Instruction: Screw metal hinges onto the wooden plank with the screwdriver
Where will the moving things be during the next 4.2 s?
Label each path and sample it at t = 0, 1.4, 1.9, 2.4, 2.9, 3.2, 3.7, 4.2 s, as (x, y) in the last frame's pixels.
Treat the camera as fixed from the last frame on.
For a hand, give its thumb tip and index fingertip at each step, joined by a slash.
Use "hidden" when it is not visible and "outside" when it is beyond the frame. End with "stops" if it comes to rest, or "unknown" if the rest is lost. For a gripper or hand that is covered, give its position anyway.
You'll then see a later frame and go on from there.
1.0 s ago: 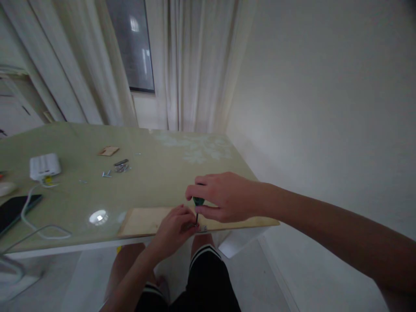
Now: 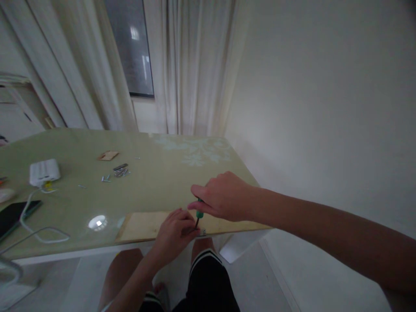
right hand: (193, 208)/(198, 198) (198, 208)/(196, 200) (193, 205)/(200, 192) (189, 210)/(193, 195) (190, 206)/(199, 196) (198, 207)/(187, 200) (194, 217)/(184, 207) (191, 209)/(192, 197)

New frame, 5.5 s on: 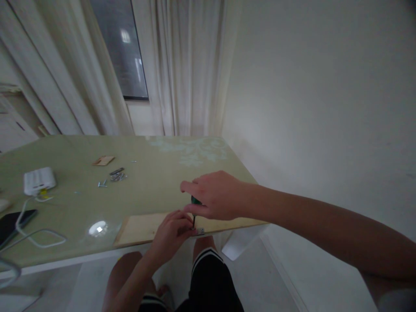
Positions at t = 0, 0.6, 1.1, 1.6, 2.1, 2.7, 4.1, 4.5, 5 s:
green-handled screwdriver: (195, 205) (199, 213) (192, 207) (191, 208) (195, 208) (189, 204) (208, 194) (217, 195) (211, 215)
left hand: (197, 228)/(192, 234) (197, 228)/(191, 233) (198, 229)/(192, 232) (196, 226)/(189, 232) (197, 226)/(190, 230) (195, 226)/(192, 229) (193, 223)/(193, 227) (175, 212)/(174, 209) (119, 191)/(118, 191)
right hand: (185, 208)/(188, 192) (185, 208)/(193, 192) (194, 203)/(177, 199) (186, 215)/(179, 201) (183, 204)/(190, 192) (180, 211)/(177, 197) (205, 194)/(198, 184) (230, 187)/(227, 191) (218, 223)/(218, 212)

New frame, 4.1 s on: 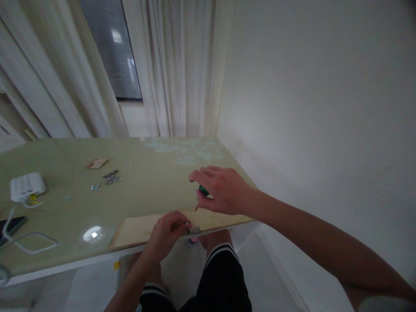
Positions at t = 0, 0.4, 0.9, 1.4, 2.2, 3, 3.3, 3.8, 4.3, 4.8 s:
green-handled screwdriver: (202, 192) (212, 193) (206, 213) (208, 210) (223, 217) (218, 213) (215, 212) (206, 208) (206, 212) (206, 212)
left hand: (189, 222)/(189, 226) (170, 212)/(170, 209) (114, 193)/(113, 193) (115, 192)/(111, 190) (194, 233)/(198, 223) stops
right hand: (199, 192)/(192, 183) (225, 185)/(222, 189) (214, 221)/(213, 210) (217, 213)/(217, 208) (231, 202)/(232, 208) (221, 199)/(224, 205) (219, 199)/(221, 204) (197, 198)/(215, 199) (204, 206)/(213, 198) (195, 215)/(210, 206)

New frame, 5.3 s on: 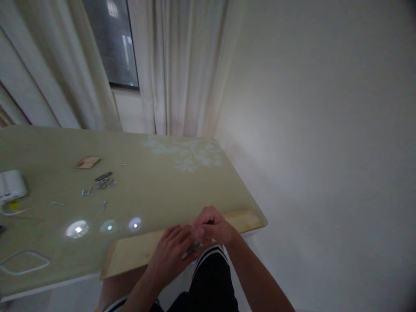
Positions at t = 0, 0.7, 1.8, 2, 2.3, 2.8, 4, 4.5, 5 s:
green-handled screwdriver: (208, 226) (203, 225) (212, 222) (211, 224) (215, 221) (215, 222) (206, 227) (211, 225) (211, 222)
left hand: (195, 245)/(199, 239) (199, 240)/(203, 234) (195, 239)/(205, 231) (197, 239)/(204, 235) (194, 239)/(205, 230) (197, 238)/(205, 229) (193, 239)/(202, 236) (195, 238)/(203, 233) (197, 237)/(203, 234)
right hand: (195, 224)/(201, 236) (192, 220)/(198, 224) (198, 207)/(203, 216) (206, 226)/(202, 228) (200, 209)/(203, 221) (209, 202)/(209, 215) (193, 230)/(197, 238) (201, 227)/(203, 237) (201, 224)/(204, 236)

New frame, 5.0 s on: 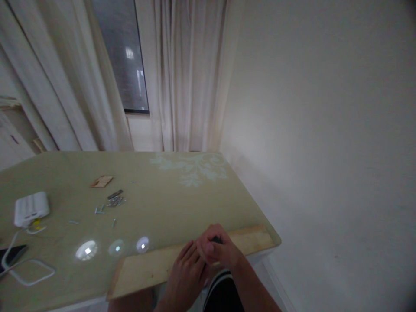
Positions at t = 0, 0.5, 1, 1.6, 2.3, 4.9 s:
green-handled screwdriver: (216, 241) (211, 252) (211, 247) (211, 237) (215, 240) (215, 242)
right hand: (205, 242)/(209, 256) (200, 258)/(204, 266) (199, 247)/(204, 262) (210, 212)/(208, 229) (206, 221)/(207, 231) (204, 229)/(203, 238)

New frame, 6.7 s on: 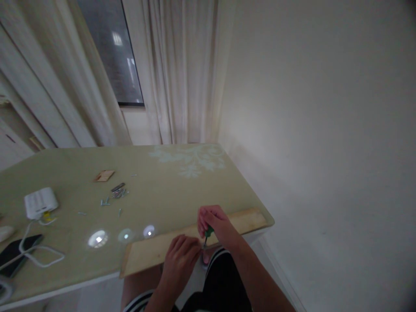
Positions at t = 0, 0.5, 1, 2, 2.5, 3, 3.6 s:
green-handled screwdriver: (207, 233) (205, 229) (210, 226) (204, 219) (204, 221) (213, 236) (211, 229)
right hand: (201, 212)/(206, 230) (189, 219)/(196, 227) (201, 213)/(207, 218) (193, 211)/(194, 216) (195, 213)/(190, 214) (207, 217)/(209, 217) (203, 226)/(211, 221)

